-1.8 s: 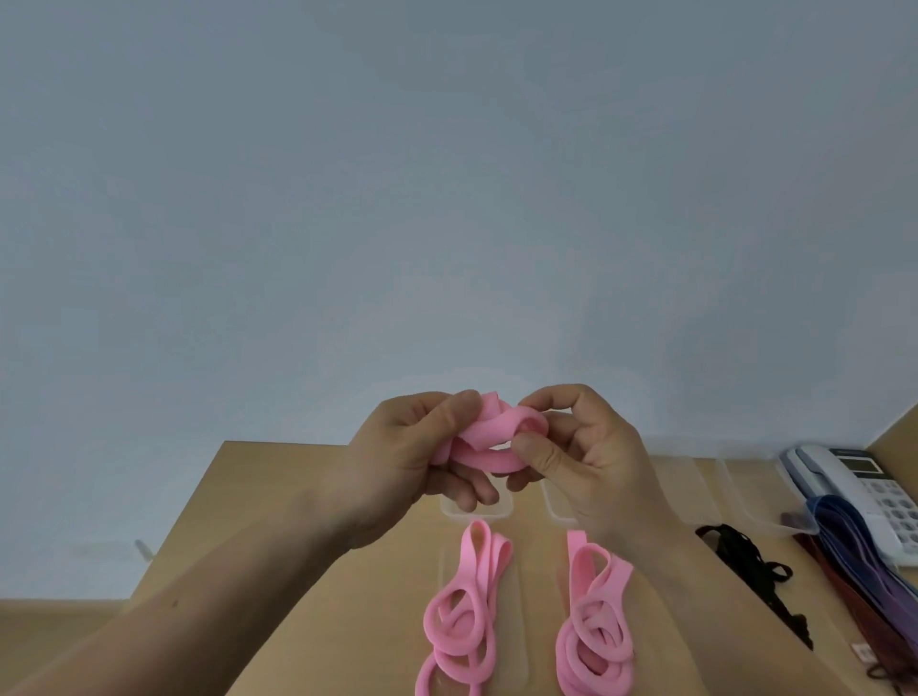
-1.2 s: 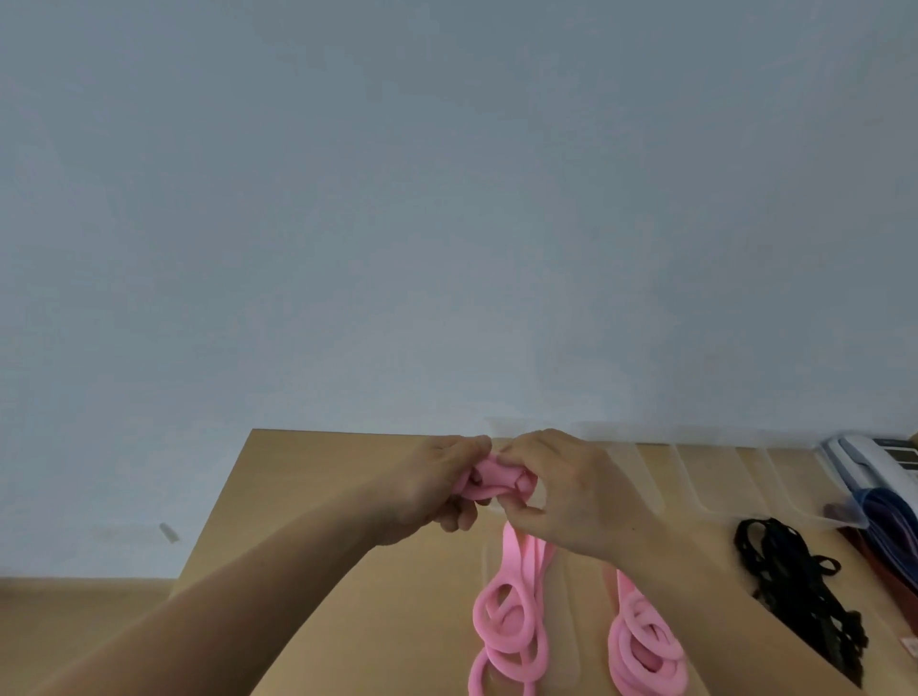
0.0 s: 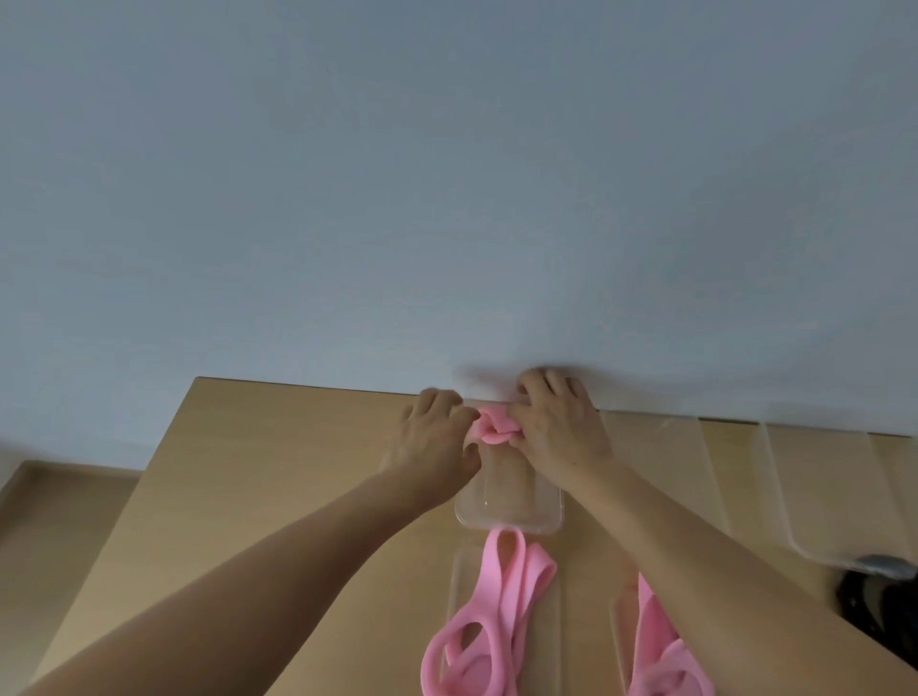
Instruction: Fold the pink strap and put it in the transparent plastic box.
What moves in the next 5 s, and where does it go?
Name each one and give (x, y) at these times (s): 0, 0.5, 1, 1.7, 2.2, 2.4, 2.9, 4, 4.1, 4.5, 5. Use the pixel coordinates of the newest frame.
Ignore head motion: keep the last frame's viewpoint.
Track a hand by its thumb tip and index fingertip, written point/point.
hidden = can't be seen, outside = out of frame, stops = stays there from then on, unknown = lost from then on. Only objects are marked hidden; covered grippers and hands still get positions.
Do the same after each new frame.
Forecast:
pink strap with ring handles: (493, 425) (507, 427) (513, 428) (502, 451) stops
pink strap with ring handles: (483, 617) (483, 617) (483, 617) (483, 617) (483, 617) (483, 622) (490, 676) outside outside outside outside
left hand: (469, 452)/(474, 422) (482, 448)/(481, 426) (492, 439)/(500, 416) (473, 473)/(492, 430) (427, 634)/(461, 599) (398, 639)/(457, 595) (463, 641)/(501, 597) (538, 674)/(542, 652) (543, 670)/(547, 657) outside/(578, 665) outside/(587, 677)
right hand: (516, 441)/(522, 428) (523, 451)/(531, 437) (517, 463)/(530, 432) (516, 494)/(516, 471) (483, 677)/(496, 664) (487, 673)/(494, 689) (552, 630)/(546, 637) (587, 689)/outside (584, 688)/outside outside outside/(630, 686)

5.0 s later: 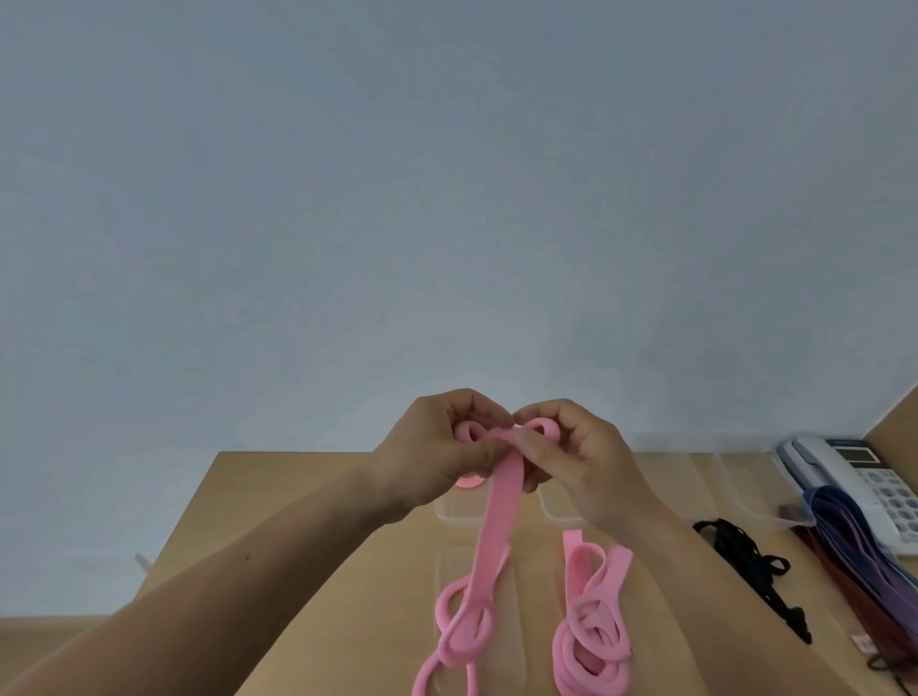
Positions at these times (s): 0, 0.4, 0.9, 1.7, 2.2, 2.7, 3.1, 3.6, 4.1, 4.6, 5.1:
pink strap with ring handles: (502, 509) (510, 487) (501, 519) (506, 509) (511, 468) (508, 477) (518, 501) (497, 465) (506, 475) (506, 484) (514, 480)
left hand: (506, 448)/(505, 429) (508, 445)/(499, 454) (508, 458)/(502, 440) (513, 454)/(499, 442) (505, 461)/(491, 435) (501, 442)/(492, 429) (504, 461)/(500, 424) (491, 460)/(492, 433) (494, 476)/(495, 452) (508, 459)/(502, 432) (507, 449)/(514, 449)
right hand: (515, 435)/(517, 425) (518, 445)/(520, 429) (517, 455)/(526, 432) (516, 464)/(519, 430) (505, 442)/(514, 420) (508, 434)/(506, 429) (507, 437)/(515, 418) (504, 435)/(507, 424) (500, 460)/(513, 428) (516, 428)/(509, 442) (515, 472)/(523, 428)

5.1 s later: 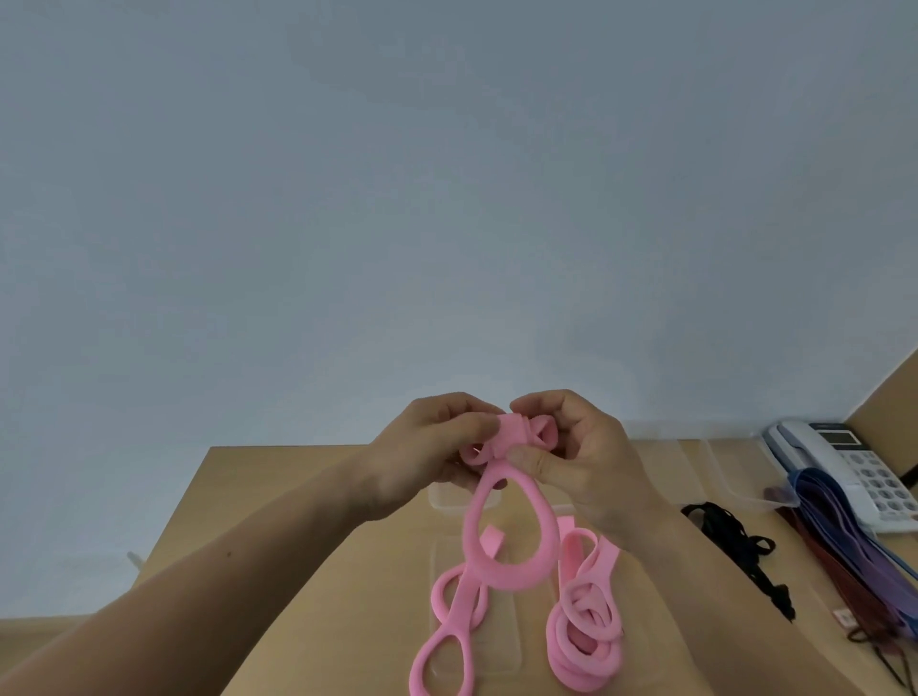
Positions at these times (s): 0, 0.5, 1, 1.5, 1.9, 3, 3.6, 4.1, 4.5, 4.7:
pink strap with ring handles: (506, 466) (501, 457) (493, 458) (496, 447) (506, 432) (475, 434) (434, 460) (452, 478) (456, 466) (456, 469)
left hand: (499, 434)/(505, 435) (498, 460)/(485, 429) (486, 450)/(502, 466) (492, 457)/(504, 425) (491, 450)/(487, 417) (468, 414)/(478, 440) (430, 436)/(442, 467) (434, 486)/(439, 466) (445, 467)/(445, 453) (442, 468)/(443, 459)
right hand: (507, 457)/(515, 414) (505, 420)/(502, 436) (494, 471)/(496, 425) (508, 427)/(498, 427) (498, 447)/(507, 411) (503, 436)/(501, 417) (445, 485)/(441, 439) (466, 493)/(469, 473) (466, 478)/(475, 466) (473, 485)/(476, 469)

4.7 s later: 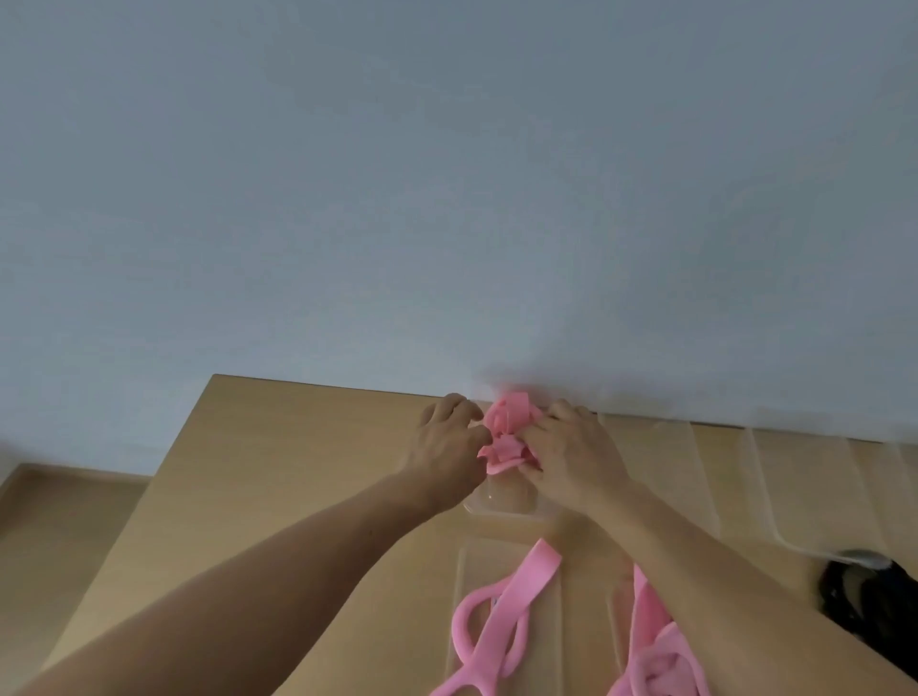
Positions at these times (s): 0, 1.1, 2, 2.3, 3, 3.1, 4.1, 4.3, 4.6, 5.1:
pink strap with ring handles: (503, 453) (521, 456) (503, 485) stops
pink strap with ring handles: (498, 629) (498, 629) (498, 629) (492, 643) (534, 598) (542, 598) (578, 647) (565, 660) (580, 645) (557, 629)
left hand: (483, 450)/(487, 433) (489, 461)/(489, 459) (450, 563)/(473, 537) (434, 637)/(460, 608) (518, 645)/(562, 551) (555, 633)/(587, 502) (636, 566)/(593, 583) (634, 638)/(591, 601) (634, 674)/(617, 624) (618, 625)/(619, 610)
right hand: (524, 477)/(531, 457) (546, 479)/(537, 454) (489, 616)/(479, 604) outside (553, 642)/(575, 678) (574, 642)/(600, 682) (638, 576)/(621, 591) (679, 584)/(642, 626) (656, 638)/(670, 668) (648, 629)/(666, 647)

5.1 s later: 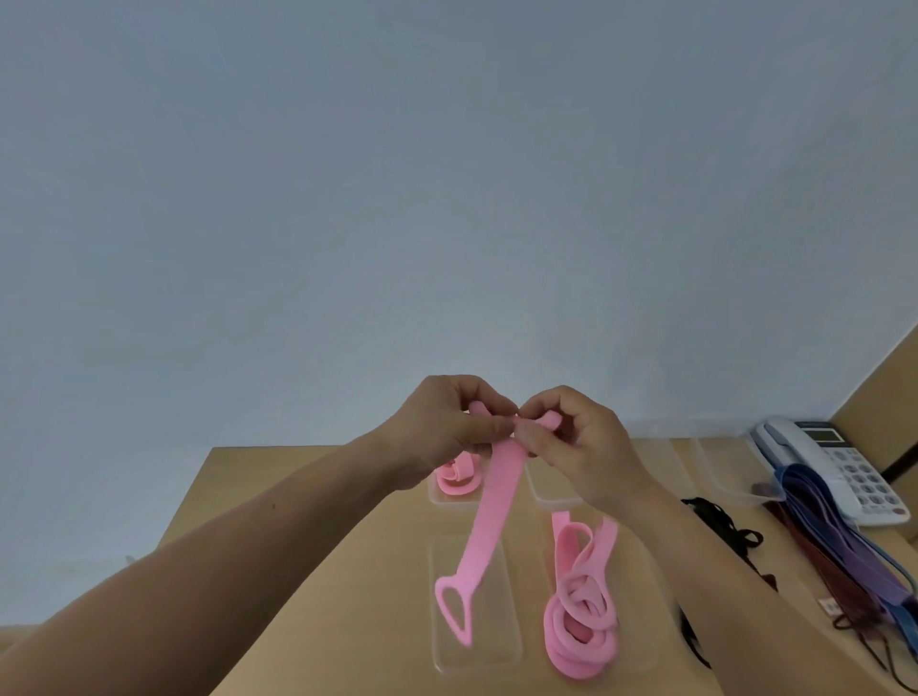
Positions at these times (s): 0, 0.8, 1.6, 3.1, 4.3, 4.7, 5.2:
pink strap with ring handles: (495, 502) (512, 500) (514, 470) (508, 459) (526, 473) (512, 440) (517, 449)
right hand: (517, 428)/(521, 424) (525, 424)/(520, 416) (523, 419)/(523, 413) (515, 431)/(514, 415) (516, 420)/(523, 390) (516, 430)/(523, 389) (510, 421)/(516, 409)

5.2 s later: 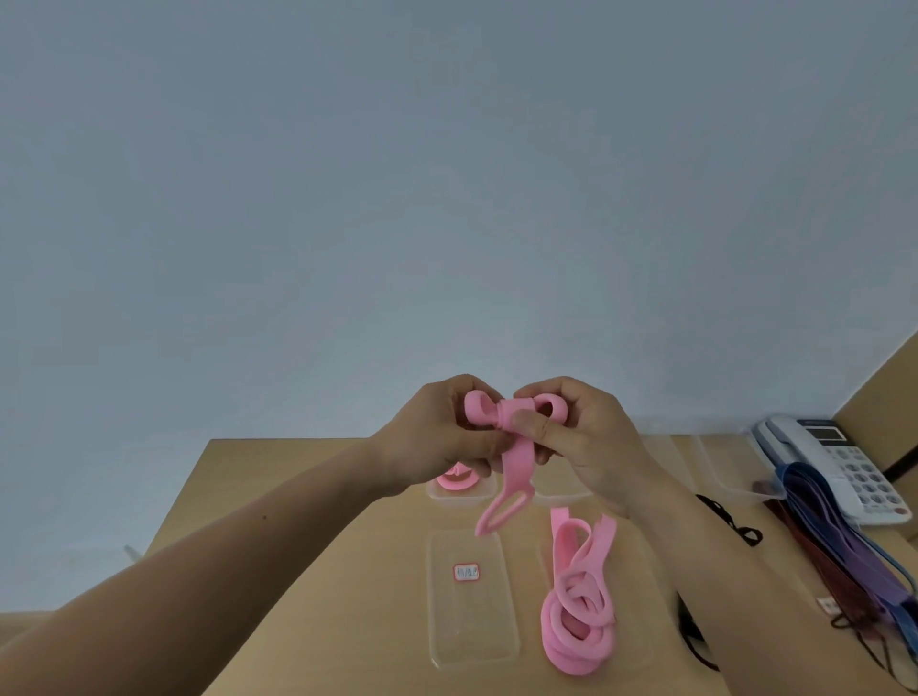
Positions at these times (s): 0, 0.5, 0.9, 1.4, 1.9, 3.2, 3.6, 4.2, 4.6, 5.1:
pink strap with ring handles: (516, 445) (515, 459) (521, 462) (515, 445) (514, 441) (520, 421) (526, 412) (515, 418) (519, 428) (493, 416)
left hand: (510, 442)/(502, 419) (508, 422)/(504, 408) (517, 437)/(503, 398) (509, 419)/(503, 416) (507, 448)/(499, 405) (506, 440)/(512, 403) (511, 416)/(492, 415) (496, 432)/(504, 392) (513, 407)/(510, 438) (481, 391)/(503, 413)
right hand: (510, 418)/(516, 406) (511, 428)/(517, 404) (518, 410)/(517, 419) (503, 435)/(515, 396) (520, 403)/(520, 430) (526, 413)/(521, 401) (533, 394)/(521, 402) (522, 399)/(519, 398) (523, 416)/(517, 402) (513, 409)/(513, 398)

